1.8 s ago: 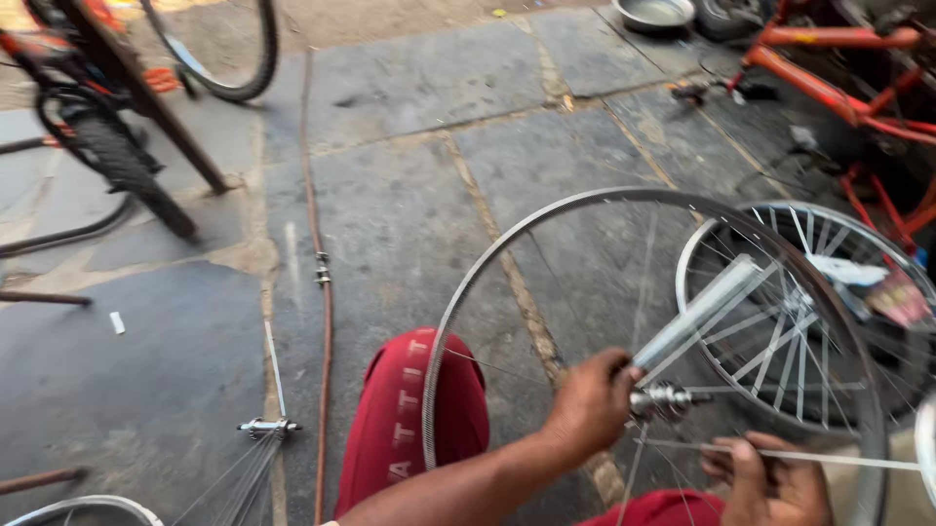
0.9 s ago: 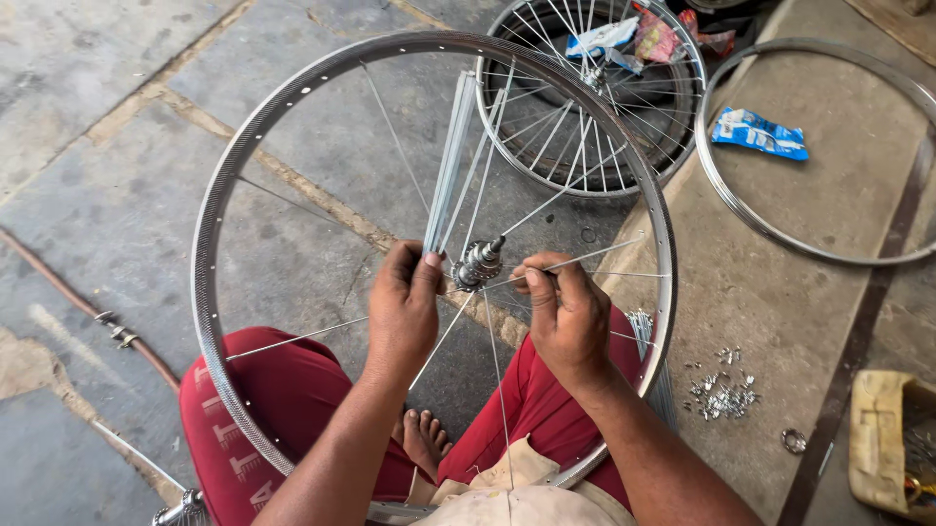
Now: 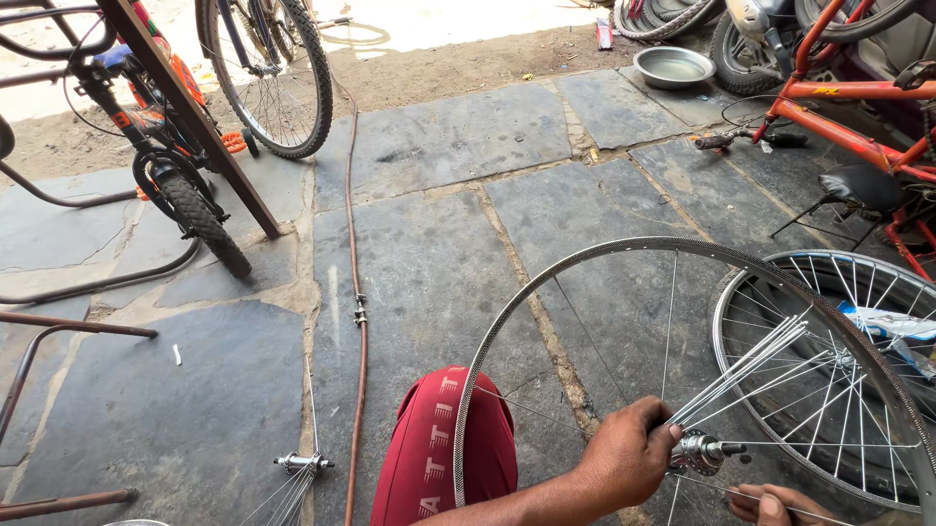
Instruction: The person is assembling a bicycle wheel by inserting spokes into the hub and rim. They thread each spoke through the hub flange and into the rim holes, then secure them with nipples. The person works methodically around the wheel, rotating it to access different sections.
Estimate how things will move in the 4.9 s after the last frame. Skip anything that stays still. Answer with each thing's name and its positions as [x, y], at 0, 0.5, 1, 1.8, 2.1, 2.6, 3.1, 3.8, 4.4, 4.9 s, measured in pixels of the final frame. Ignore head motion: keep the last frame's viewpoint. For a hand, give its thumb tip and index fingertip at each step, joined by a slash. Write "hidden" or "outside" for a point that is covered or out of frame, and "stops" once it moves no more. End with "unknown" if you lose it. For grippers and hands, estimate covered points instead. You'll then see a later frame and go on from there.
partly laced silver bicycle wheel: [690, 450] [699, 463] [654, 440] [657, 440] [650, 438] [652, 439] [660, 442] stops
bunch of steel spokes: [736, 373] [829, 450] [693, 321] [803, 413] [689, 318] [706, 327] [705, 326] [691, 324] [770, 367] [689, 309]
single steel spoke: [782, 507] [847, 500] outside hidden hidden hidden hidden hidden hidden hidden
single steel spoke: hidden hidden hidden [831, 469] [760, 485] [718, 449] hidden hidden hidden hidden
single steel spoke: hidden hidden hidden hidden hidden hidden [810, 418] [722, 424] hidden hidden
single steel spoke: hidden hidden hidden hidden hidden hidden hidden hidden [814, 403] [844, 427]
left hand: [676, 431]/[669, 436] [713, 475]/[707, 479] [643, 397]/[649, 398] [677, 442]/[674, 449] [631, 385]/[641, 389] [640, 396]/[646, 402] [646, 395]/[639, 406] [643, 394]/[634, 402] [676, 416]/[671, 427] [638, 392]/[649, 380]
right hand: [759, 476]/[750, 458] [785, 480]/[769, 474] [734, 496]/[737, 495] [756, 462]/[741, 455] [701, 457]/[708, 457] [684, 453]/[705, 436] [729, 418]/[722, 420] [704, 422]/[709, 424] [748, 409]/[736, 416] [779, 423]/[778, 427]

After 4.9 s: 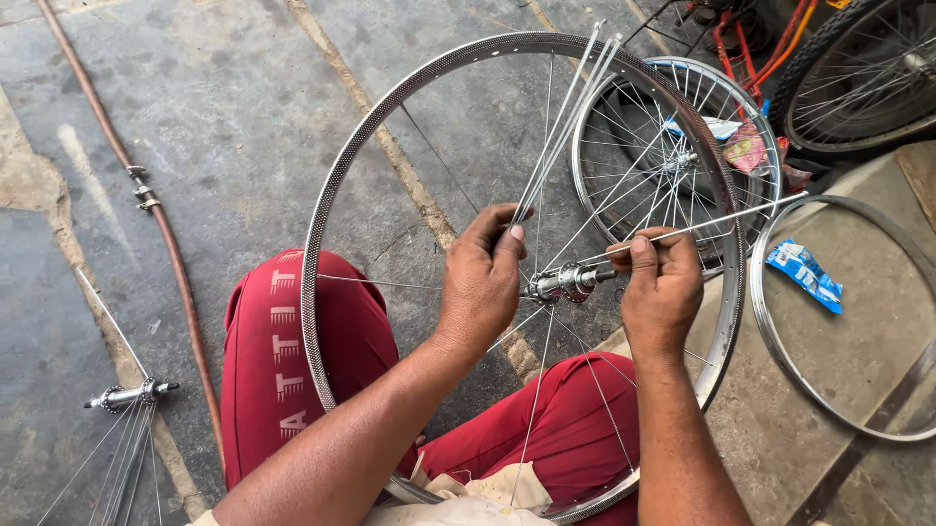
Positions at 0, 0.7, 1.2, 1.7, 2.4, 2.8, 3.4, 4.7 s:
partly laced silver bicycle wheel: [538, 283] [500, 252] [585, 233] [539, 260] [568, 293] stops
bunch of steel spokes: [563, 129] [619, 210] [582, 151] [638, 202] [626, 192] [675, 263] [631, 199] [676, 220]
single steel spoke: hidden hidden [701, 227] [634, 256] [643, 274] hidden hidden hidden
single steel spoke: hidden hidden hidden hidden hidden hidden [677, 274] [679, 335]
left hand: [514, 235]/[524, 219] [552, 275]/[553, 260] [588, 301]/[583, 284] [591, 283]/[607, 266] [573, 279]/[583, 279] [591, 306]/[596, 298] [573, 277]/[582, 283] [586, 287]/[595, 295]
right hand: [638, 236]/[637, 239] [613, 268]/[599, 268] [637, 297]/[621, 296] [606, 294]/[592, 290] [603, 301]/[607, 296] [637, 284]/[620, 278] [655, 278]/[655, 277] [636, 274]/[623, 276]

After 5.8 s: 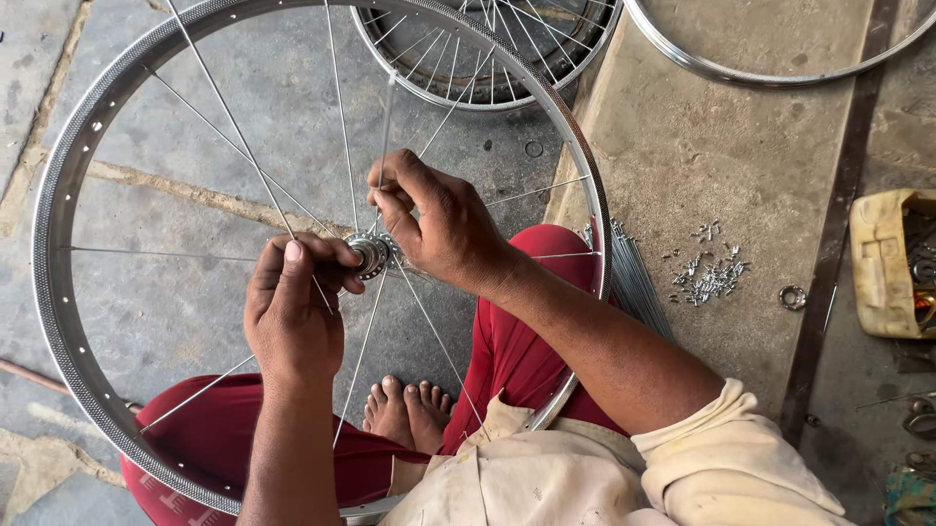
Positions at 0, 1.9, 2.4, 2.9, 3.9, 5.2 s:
partly laced silver bicycle wheel: [344, 256] [365, 251] [367, 247] [317, 243] [185, 232] [250, 262]
left hand: [293, 246]/[321, 252] [397, 224]/[397, 194] [328, 214]/[342, 202] [130, 449]/[95, 443] [217, 411]/[177, 359] [139, 236]/[105, 216]

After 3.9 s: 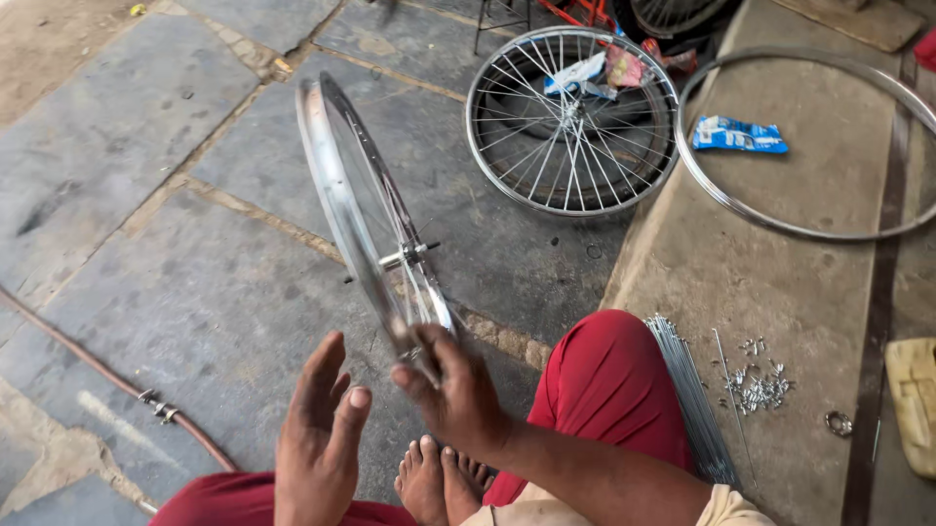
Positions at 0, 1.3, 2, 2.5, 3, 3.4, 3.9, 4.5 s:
partly laced silver bicycle wheel: [383, 241] [394, 280] [431, 301] [426, 331] [418, 331] [419, 337] [416, 340] [413, 313]
left hand: [357, 386]/[329, 339] [377, 232]/[352, 216] [401, 220]/[408, 220] [392, 206]/[405, 202] [381, 171]/[395, 213] [390, 189]/[388, 187] [364, 207]/[397, 205] [362, 328]/[387, 279]
right hand: [405, 368]/[409, 346] [414, 255]/[408, 260] [448, 276]/[461, 266] [457, 279]/[461, 282] [426, 322]/[421, 280] [404, 279]/[403, 268] [457, 309]/[469, 313] [505, 309]/[505, 307]

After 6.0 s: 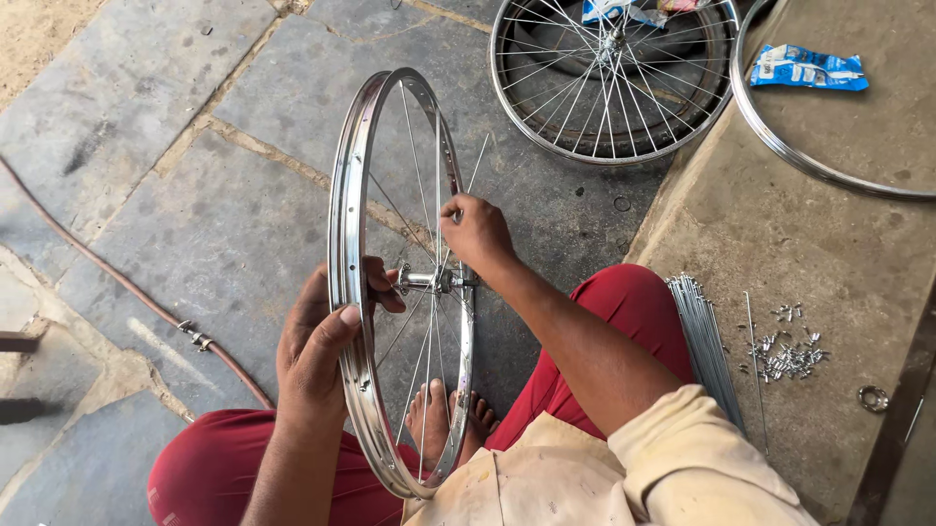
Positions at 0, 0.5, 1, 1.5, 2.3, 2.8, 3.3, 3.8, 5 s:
partly laced silver bicycle wheel: [409, 281] [397, 273] [415, 281] [411, 265] [424, 256] [444, 273] [423, 282] [427, 281] [417, 284]
small metal spoke nipple: hidden hidden hidden hidden hidden [524, 210] [430, 210] [434, 211] hidden
left hand: [353, 314]/[372, 262] [359, 259]/[381, 214] [388, 289]/[391, 231] [348, 291]/[351, 260] [406, 299]/[397, 260] [463, 254]/[454, 202] [463, 262]/[453, 204] [464, 262]/[454, 206] [446, 220]/[456, 214]
right hand: [439, 218]/[444, 209] [435, 215]/[434, 205] [418, 214]/[411, 199] [393, 200]/[409, 155] [738, 317]/[742, 315] [540, 206]/[532, 187] [430, 204]/[439, 187] [434, 201]/[447, 193] [416, 240]/[423, 209]

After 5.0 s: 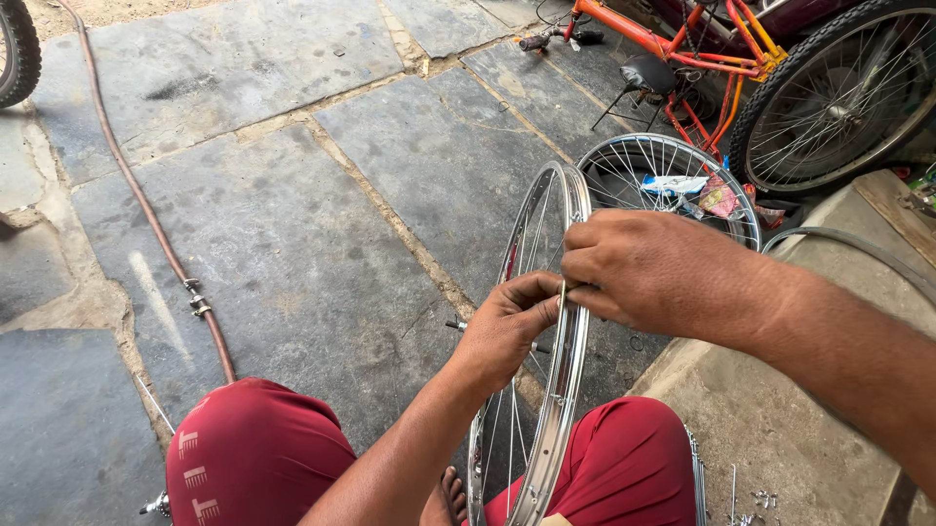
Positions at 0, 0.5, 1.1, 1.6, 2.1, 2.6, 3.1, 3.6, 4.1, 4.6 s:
partly laced silver bicycle wheel: [526, 343] [526, 344] [528, 346] [527, 344] [538, 339] [528, 343] [518, 323] [421, 297] [507, 333] [542, 347]
left hand: [562, 300]/[570, 299] [562, 298]/[563, 292] [554, 297]/[570, 288] [554, 292]/[567, 282] [556, 289]/[568, 276] [528, 168]/[518, 199] [528, 321]/[512, 309] [435, 459]/[424, 454] [471, 369]/[454, 323] [552, 374]/[564, 339]
right hand: [570, 309]/[581, 287] [569, 312]/[581, 288] [564, 310]/[569, 290] [568, 309]/[570, 289] [568, 308]/[567, 283] [557, 316]/[563, 301] [690, 448]/[695, 438] outside [719, 465]/[726, 462] [614, 294]/[618, 280]

